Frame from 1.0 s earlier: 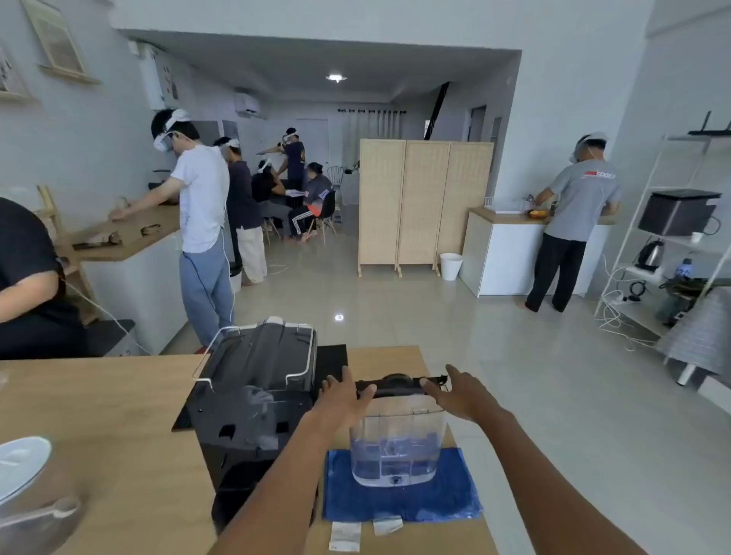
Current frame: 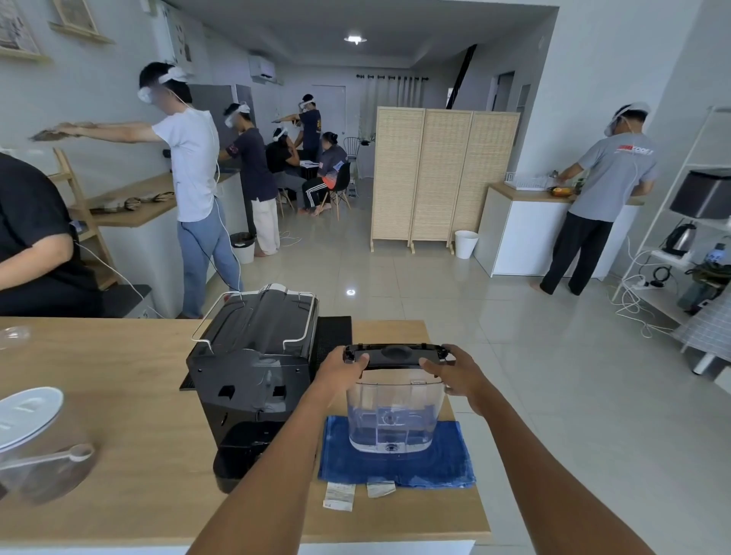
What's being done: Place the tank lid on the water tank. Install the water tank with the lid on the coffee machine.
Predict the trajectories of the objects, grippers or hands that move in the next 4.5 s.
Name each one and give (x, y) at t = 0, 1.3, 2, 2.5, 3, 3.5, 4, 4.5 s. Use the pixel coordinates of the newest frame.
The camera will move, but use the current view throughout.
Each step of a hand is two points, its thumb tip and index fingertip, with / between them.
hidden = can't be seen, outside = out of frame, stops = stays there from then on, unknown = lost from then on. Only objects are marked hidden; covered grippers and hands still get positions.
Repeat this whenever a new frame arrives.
black tank lid: (396, 355) (397, 356) (398, 366) (398, 366) (398, 367) (398, 366) (403, 373) (368, 367)
clear plastic water tank: (394, 412) (394, 412) (394, 412) (394, 412) (395, 415) (397, 415) (399, 427) (366, 431)
left hand: (366, 354)/(358, 355) (355, 333)/(361, 348) (379, 365)/(367, 343) (376, 374)/(370, 344) (378, 394)/(362, 349) (378, 391)/(364, 346) (378, 400)/(364, 350) (337, 406)/(320, 345)
right hand: (421, 361)/(431, 354) (439, 332)/(430, 343) (422, 362)/(430, 343) (425, 373)/(431, 346) (412, 400)/(429, 349) (416, 403)/(427, 352) (421, 414)/(435, 359) (394, 418)/(409, 349)

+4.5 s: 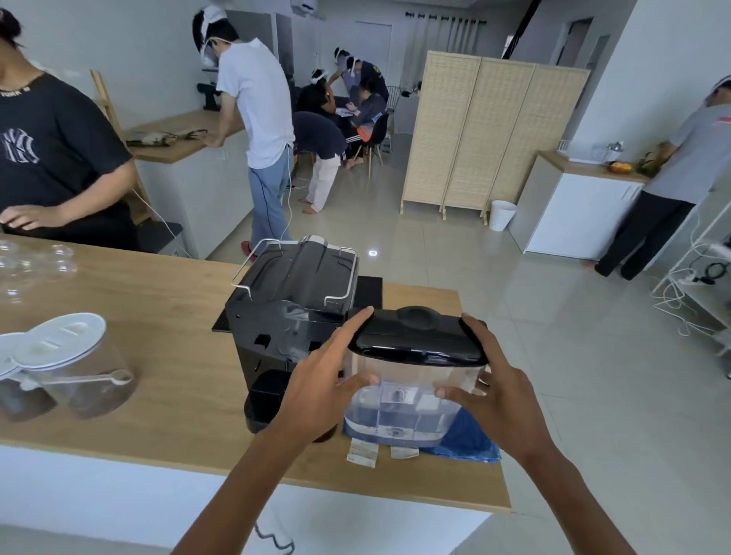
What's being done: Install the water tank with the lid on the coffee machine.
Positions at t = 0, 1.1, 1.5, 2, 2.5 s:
black tank lid: (417, 336) (272, 305) (276, 306) (278, 319) (279, 328)
clear plastic water tank: (407, 400) (251, 368) (255, 365) (257, 373) (259, 382)
left hand: (382, 373)/(368, 307) (240, 340)/(215, 275) (245, 338)/(221, 275) (245, 349)/(227, 290) (246, 356)/(229, 300)
right hand: (438, 392)/(463, 322) (290, 356)/(335, 280) (289, 353)/(332, 284) (291, 365)/(334, 300) (292, 372)/(340, 309)

